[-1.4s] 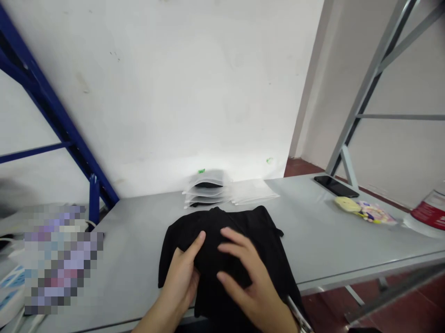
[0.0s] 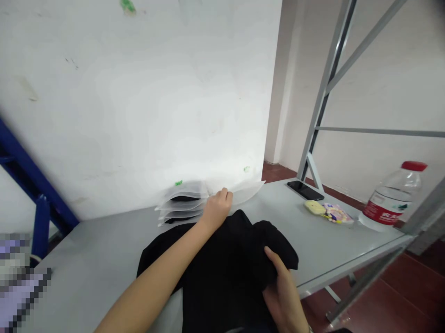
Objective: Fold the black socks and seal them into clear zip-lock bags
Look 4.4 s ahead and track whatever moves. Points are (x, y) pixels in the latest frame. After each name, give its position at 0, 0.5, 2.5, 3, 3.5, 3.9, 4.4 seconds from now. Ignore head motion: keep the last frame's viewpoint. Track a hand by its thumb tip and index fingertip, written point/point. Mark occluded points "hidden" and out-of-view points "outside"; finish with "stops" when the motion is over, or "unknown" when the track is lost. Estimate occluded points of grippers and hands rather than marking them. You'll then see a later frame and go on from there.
black fabric garment: (270, 250) (242, 274) (182, 188) (185, 196) stops
black fabric garment: (212, 282) (212, 282) (212, 282) (212, 282) (191, 282) (192, 275) (192, 277)
clear zip-lock bag: (238, 194) (199, 250) (181, 191) stops
left hand: (224, 203)/(229, 203) (202, 260)/(207, 261) unknown
right hand: (270, 249)/(262, 239) (238, 276)/(240, 253) (174, 189)/(175, 185) (222, 244)/(215, 227) (258, 318)/(233, 304) (238, 234)/(237, 225) (257, 263)/(250, 266)

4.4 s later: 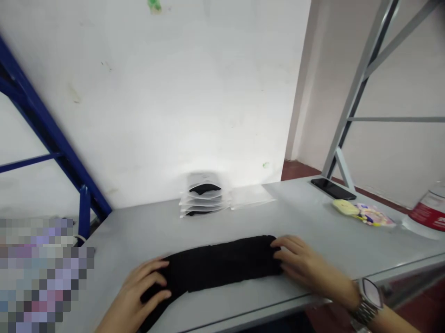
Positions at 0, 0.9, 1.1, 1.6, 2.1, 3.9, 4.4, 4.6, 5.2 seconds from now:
black fabric garment: (216, 264) (225, 277) (227, 267) (190, 282) (218, 283) (288, 239) (251, 267) (251, 245) (241, 252)
clear zip-lock bag: (250, 196) (250, 196) (250, 196) (250, 196) (250, 196) hidden (239, 225) (243, 231) (251, 256)
left hand: (166, 281)/(163, 283) (191, 264)/(193, 254) (190, 257)/(196, 253) (191, 260)/(185, 250) (199, 279)/(212, 264) unknown
right hand: (281, 257)/(273, 259) (262, 214)/(263, 210) (198, 273)/(196, 273) unknown

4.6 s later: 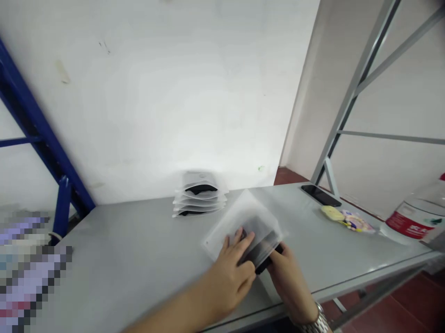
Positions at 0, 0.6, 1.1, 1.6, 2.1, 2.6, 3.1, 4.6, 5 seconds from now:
black fabric garment: (259, 248) (249, 255) (261, 259) (215, 270) (222, 272) (230, 264) (223, 259) (208, 267) (204, 243)
clear zip-lock bag: (243, 233) (251, 260) (228, 248) (198, 212) (266, 219) (246, 196) stops
left hand: (251, 275)/(262, 287) (240, 245)/(237, 231) (218, 217)/(207, 224) (184, 197)/(182, 200) (230, 238)/(230, 231) (242, 294)/(240, 248) (203, 235)/(209, 229) (201, 250)/(211, 250) (156, 229)/(160, 234)
right hand: (260, 238)/(255, 231) (257, 246)/(251, 239) (260, 246)/(259, 233) (233, 267)/(232, 247) (278, 220)/(279, 221) (248, 192)/(246, 191) (234, 247)/(230, 230) (227, 250)/(219, 247) (250, 218)/(246, 219)

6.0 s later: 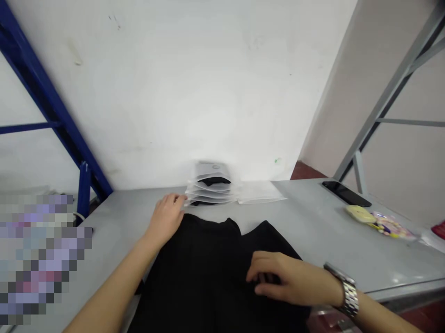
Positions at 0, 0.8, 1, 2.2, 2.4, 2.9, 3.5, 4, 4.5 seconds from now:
black fabric garment: (213, 180) (209, 176) (210, 175) (233, 249) (236, 254) (246, 249) (237, 253) (239, 249) (222, 255)
black fabric garment: (219, 277) (186, 291) (186, 291) (186, 291) (186, 291) (186, 291) (186, 291) (186, 291) hidden
clear zip-lock bag: (212, 173) (212, 173) (207, 169) (221, 213) (233, 204) (261, 190) stops
left hand: (187, 211)/(192, 205) (226, 287)/(231, 235) (224, 257)/(224, 224) (201, 206)/(203, 202) (217, 253)/(225, 218) (225, 247)/(229, 222) (209, 208)/(213, 207) (210, 223)/(209, 214) (174, 212)/(176, 208)
right hand: (260, 296)/(249, 286) (218, 183)/(212, 170) (219, 177)/(216, 171) (247, 239)/(233, 225) (255, 203)/(256, 204) (271, 191)/(271, 192) (253, 248)/(251, 239) (258, 226)/(255, 229) (271, 202)/(267, 200)

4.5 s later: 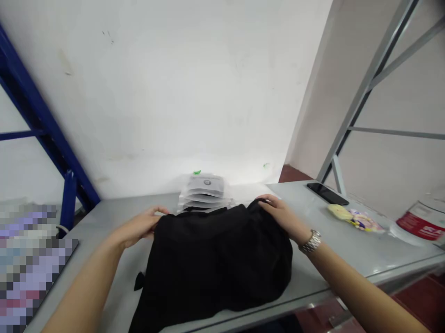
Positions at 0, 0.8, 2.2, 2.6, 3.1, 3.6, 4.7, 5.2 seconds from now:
black fabric garment: (216, 259) (212, 253) (221, 269) stops
black fabric garment: hidden hidden hidden hidden (201, 188) (205, 202) (206, 233) (219, 228)
clear zip-lock bag: (205, 183) (205, 183) (205, 183) (205, 183) (202, 184) (192, 198) (247, 191) (252, 193)
left hand: (168, 218)/(169, 215) (173, 210)/(171, 213) unknown
right hand: (261, 204)/(257, 203) (270, 220)/(270, 220) (281, 244)/(274, 233) (257, 244)/(252, 239) (211, 196)/(204, 186) (208, 204)/(202, 201) (267, 190)/(269, 191) (225, 244)/(217, 202)

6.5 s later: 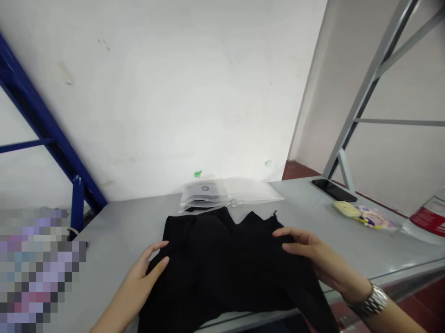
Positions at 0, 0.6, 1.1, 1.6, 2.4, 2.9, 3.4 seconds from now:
black fabric garment: (254, 259) (289, 188) (313, 185) (239, 280) (222, 259) (223, 252) (217, 264)
left hand: (172, 254)/(168, 243) (193, 289)/(200, 277) (184, 282)/(198, 282) (189, 241)/(199, 248) (174, 222)/(169, 208) (196, 313)/(203, 283) unknown
right hand: (283, 243)/(274, 232) (291, 145)/(285, 128) (321, 115)/(324, 123) (238, 255)/(234, 253) (263, 226)/(260, 215) (230, 212)/(230, 215) (217, 218)/(210, 216)

